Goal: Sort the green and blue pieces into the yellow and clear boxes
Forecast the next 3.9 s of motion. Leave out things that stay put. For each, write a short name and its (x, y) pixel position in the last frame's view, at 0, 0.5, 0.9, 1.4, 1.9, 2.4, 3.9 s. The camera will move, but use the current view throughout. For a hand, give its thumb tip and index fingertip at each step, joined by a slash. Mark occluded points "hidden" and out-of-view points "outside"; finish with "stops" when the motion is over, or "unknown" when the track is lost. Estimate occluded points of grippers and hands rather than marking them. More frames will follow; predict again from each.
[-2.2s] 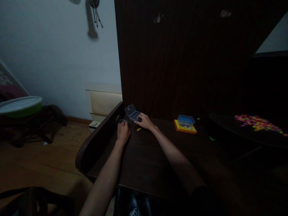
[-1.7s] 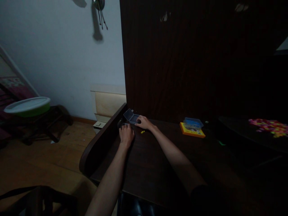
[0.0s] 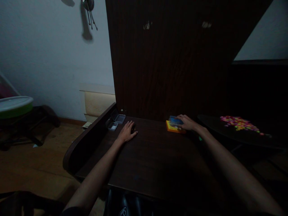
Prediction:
clear hinged plastic box: (176, 121) (175, 121) (176, 121) (156, 136) (145, 138) (142, 136) (138, 124)
bunch of small blue pieces: (176, 121) (175, 121) (175, 122) (155, 136) (144, 138) (141, 137) (134, 128)
left hand: (136, 132)/(134, 123) (135, 128)/(136, 127) (135, 129)/(135, 125) (147, 145)/(144, 128) (147, 145)/(145, 132) (147, 143)/(144, 131) (130, 124)/(129, 121)
right hand: (177, 125)/(174, 120) (176, 125)/(172, 118) (175, 124)/(174, 119) (158, 141)/(151, 131) (148, 144)/(144, 136) (146, 141)/(143, 134) (137, 123)/(136, 127)

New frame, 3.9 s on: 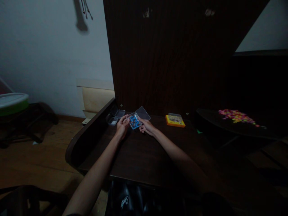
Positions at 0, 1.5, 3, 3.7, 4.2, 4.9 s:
clear hinged plastic box: (139, 118) (138, 116) (136, 117) (140, 111) (146, 115) (137, 113)
left hand: (130, 119)/(129, 116) (134, 127)/(132, 121) (137, 128)/(131, 120) (140, 127)/(134, 118) (140, 125)/(141, 123) (139, 126)/(138, 122)
right hand: (137, 118)/(136, 122) (137, 116)/(139, 117) (136, 118)/(138, 119) (142, 111)/(142, 112) (147, 114)/(148, 117) (140, 114)/(140, 113)

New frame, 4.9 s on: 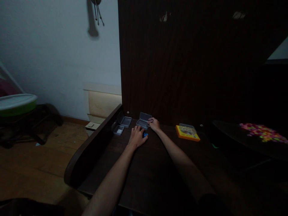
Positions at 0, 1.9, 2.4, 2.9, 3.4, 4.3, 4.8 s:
clear hinged plastic box: (188, 129) (188, 129) (188, 130) (187, 130) (176, 149) (165, 159) (164, 159)
bunch of small pale yellow pieces: hidden hidden hidden (183, 129) (169, 146) (157, 156) (157, 155)
left hand: (147, 136)/(145, 132) (183, 215)/(186, 211) outside (145, 215)/(144, 208) (134, 215)/(131, 203) unknown
right hand: (147, 122)/(147, 121) (187, 133)/(184, 130) (185, 133)/(182, 126) (183, 133)/(181, 126) (172, 153)/(167, 140) (161, 166)/(157, 155) (160, 163)/(155, 154)

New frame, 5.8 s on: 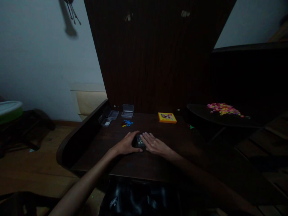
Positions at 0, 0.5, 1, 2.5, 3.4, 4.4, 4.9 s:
clear hinged plastic box: (141, 141) (144, 136) (145, 133) (139, 128) (137, 124) (139, 123) (140, 118)
bunch of small pale yellow pieces: (140, 141) (144, 136) (144, 134) hidden (136, 124) (139, 123) (140, 122)
left hand: (142, 150)/(140, 132) (146, 141)/(147, 130) (148, 139)/(148, 129) (142, 133)/(141, 121) (139, 128)/(136, 119) (138, 127)/(137, 118) (133, 123)/(134, 115)
right hand: (146, 144)/(141, 137) (149, 143)/(144, 133) (149, 143)/(145, 133) (143, 129)/(139, 126) (141, 127)/(138, 123) (140, 119)/(137, 115) (145, 107)/(145, 113)

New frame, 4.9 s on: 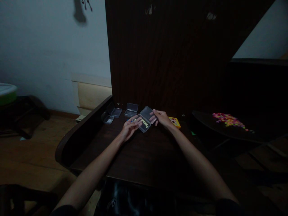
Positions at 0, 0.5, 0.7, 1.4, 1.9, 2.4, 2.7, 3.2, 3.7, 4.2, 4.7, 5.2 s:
clear hinged plastic box: (145, 119) (144, 118) (142, 119) (142, 120) (141, 117) (138, 117) (135, 116) (133, 116) (131, 116) (131, 115) (146, 109) (147, 113)
bunch of small pale yellow pieces: (144, 124) (140, 120) (139, 121) (139, 123) (137, 122) (135, 121) (134, 119) (132, 119) (131, 120) (132, 123) stops
left hand: (138, 124)/(138, 116) (134, 117)/(136, 115) (133, 117)/(134, 116) (133, 117)/(133, 114) (126, 118)/(129, 115) (133, 127)/(129, 118) (133, 126)/(129, 118) (135, 125)/(129, 118) (135, 125)/(130, 120) (134, 125)/(130, 119) (135, 127)/(136, 121) (135, 126)/(133, 119)
right hand: (152, 109)/(150, 115) (148, 114)/(145, 120) (143, 120)/(142, 122) (139, 122)/(139, 123) (139, 119)/(140, 120) (138, 117)/(139, 118) (136, 118)/(137, 118) (135, 118)/(134, 118) (133, 119)/(133, 118) (133, 118)/(133, 117) (148, 110)/(148, 112) (148, 112)/(149, 117)

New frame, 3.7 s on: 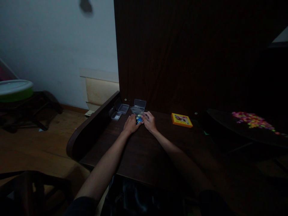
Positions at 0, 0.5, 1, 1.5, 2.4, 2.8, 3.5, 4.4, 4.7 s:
clear hinged plastic box: (139, 112) (139, 112) (155, 106) (156, 110) (152, 110) stops
left hand: (142, 122)/(137, 116) (142, 122)/(137, 116) (143, 124)/(144, 118) (143, 123)/(141, 116) unknown
right hand: (141, 116)/(141, 115) (141, 115)/(141, 114) (157, 107)/(156, 108) (156, 109)/(157, 114) (154, 111)/(157, 112) (152, 110)/(155, 112) (156, 113)/(157, 112) (168, 113)/(167, 114) (177, 119)/(176, 117)

